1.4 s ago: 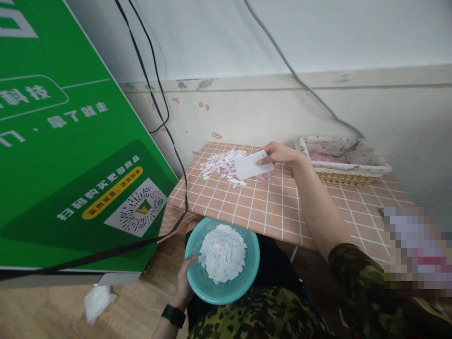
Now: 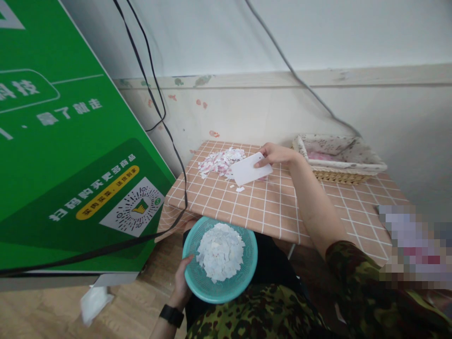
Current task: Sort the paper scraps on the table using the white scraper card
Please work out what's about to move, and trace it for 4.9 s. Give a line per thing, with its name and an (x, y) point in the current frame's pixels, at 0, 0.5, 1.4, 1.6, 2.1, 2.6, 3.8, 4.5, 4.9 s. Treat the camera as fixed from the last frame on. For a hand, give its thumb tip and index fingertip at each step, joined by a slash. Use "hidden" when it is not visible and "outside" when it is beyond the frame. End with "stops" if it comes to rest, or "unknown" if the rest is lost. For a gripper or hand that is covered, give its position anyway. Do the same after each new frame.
white scraper card: (251, 169) (249, 170) (238, 166) (238, 169) (239, 166) (239, 167) (246, 165) (254, 165) (251, 163)
right hand: (257, 169)/(255, 169) (257, 171)/(253, 171) (245, 166)/(246, 166) (246, 169)/(246, 168) (246, 166)/(247, 166) (246, 168)/(247, 167) (253, 165)/(252, 165) (259, 163)/(258, 162) (256, 162)/(255, 162)

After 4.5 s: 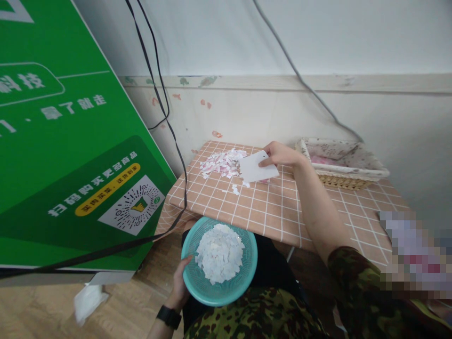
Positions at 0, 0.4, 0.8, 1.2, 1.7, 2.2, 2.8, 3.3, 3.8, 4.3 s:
white scraper card: (258, 167) (254, 165) (250, 164) (251, 164) (256, 166) (252, 165) (252, 168) (246, 170) stops
right hand: (262, 165)/(261, 164) (260, 164)/(258, 163) (257, 165)/(255, 164) (258, 165)/(257, 164) (262, 166)/(261, 165) (260, 166)/(259, 165) (258, 167)/(256, 167) (253, 171)/(253, 171) stops

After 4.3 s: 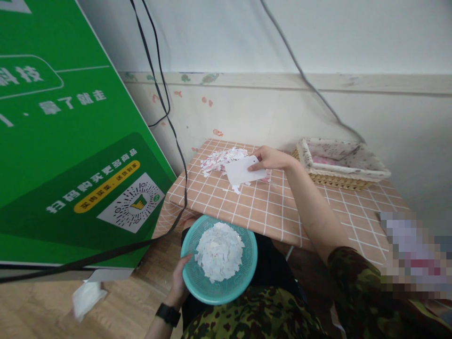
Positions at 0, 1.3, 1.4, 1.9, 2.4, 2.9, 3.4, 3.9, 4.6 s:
white scraper card: (244, 170) (253, 168) (254, 168) (256, 165) (256, 167) (259, 165) (264, 170) (259, 175) (255, 164)
right hand: (252, 170)/(251, 170) (259, 168)/(258, 167) (260, 167)/(259, 167) (262, 164)/(262, 164) (262, 166)/(261, 166) (266, 164)/(265, 164) (269, 168)/(267, 167) (266, 174)/(265, 172) (261, 164)/(261, 164)

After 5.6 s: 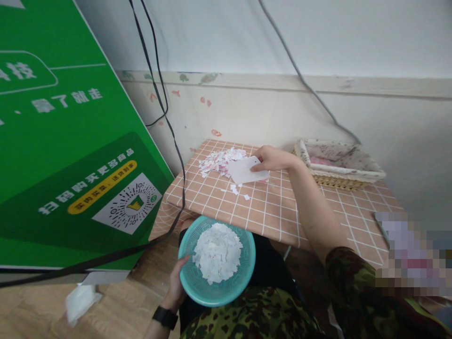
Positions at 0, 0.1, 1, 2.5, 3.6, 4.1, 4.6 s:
white scraper card: (248, 169) (248, 167) (246, 170) (257, 194) (243, 188) (249, 197) (247, 196)
small bunch of white paper scraps: (236, 191) (236, 191) (236, 191) (236, 191) (229, 194) (228, 195) (226, 196)
right hand: (255, 169)/(256, 169) (255, 167)/(255, 168) (255, 171)/(254, 171) (266, 201)/(265, 205) (252, 194)/(253, 199) (257, 202)/(257, 207) (256, 203)/(253, 204)

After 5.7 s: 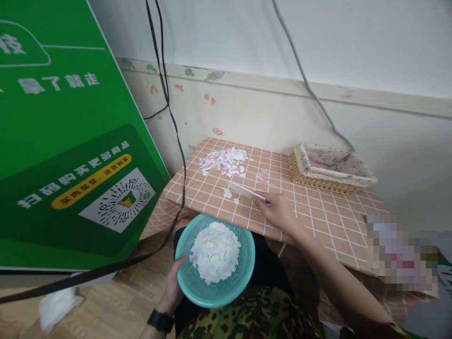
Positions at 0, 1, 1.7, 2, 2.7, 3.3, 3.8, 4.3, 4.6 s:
white scraper card: (247, 192) (254, 211) (240, 190) (249, 195) (249, 189) (252, 211) (247, 199) (232, 217) (263, 188)
small bunch of white paper scraps: (230, 196) (231, 200) (228, 192) (232, 197) (233, 198) (229, 208) (224, 197) (216, 220) hidden
left hand: (188, 256)/(192, 254) (188, 257)/(193, 255) (189, 257)/(193, 255) (191, 257)/(195, 254) (193, 256)/(196, 254) (189, 250)/(190, 249) (186, 247)/(189, 244) (183, 244)/(187, 242) (183, 245)/(185, 244)
right hand: (258, 199)/(251, 197) (265, 216)/(255, 211) (248, 194)/(242, 191) (259, 198)/(253, 195) (260, 194)/(254, 192) (263, 214)/(253, 210) (257, 207)/(248, 201) (244, 219)/(234, 215) (271, 192)/(266, 188)

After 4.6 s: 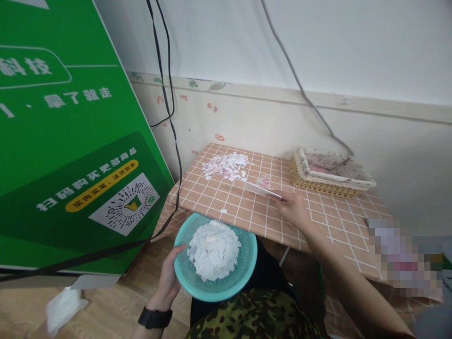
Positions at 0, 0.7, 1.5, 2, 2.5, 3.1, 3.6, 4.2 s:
white scraper card: (263, 191) (248, 205) (260, 184) (252, 179) (248, 182) (244, 182) (232, 201) (275, 184)
teal plastic basket with white scraps: (215, 257) (214, 258) (223, 266) stops
left hand: (188, 247)/(189, 246) (186, 249)/(188, 247) (198, 258)/(200, 259) (198, 257)/(203, 256) stops
right hand: (271, 196)/(266, 192) (258, 210)/(255, 213) (267, 189)/(267, 194) (258, 182)/(258, 185) (256, 184)/(257, 186) (251, 185)/(248, 184) (247, 212)/(236, 203) (280, 188)/(279, 190)

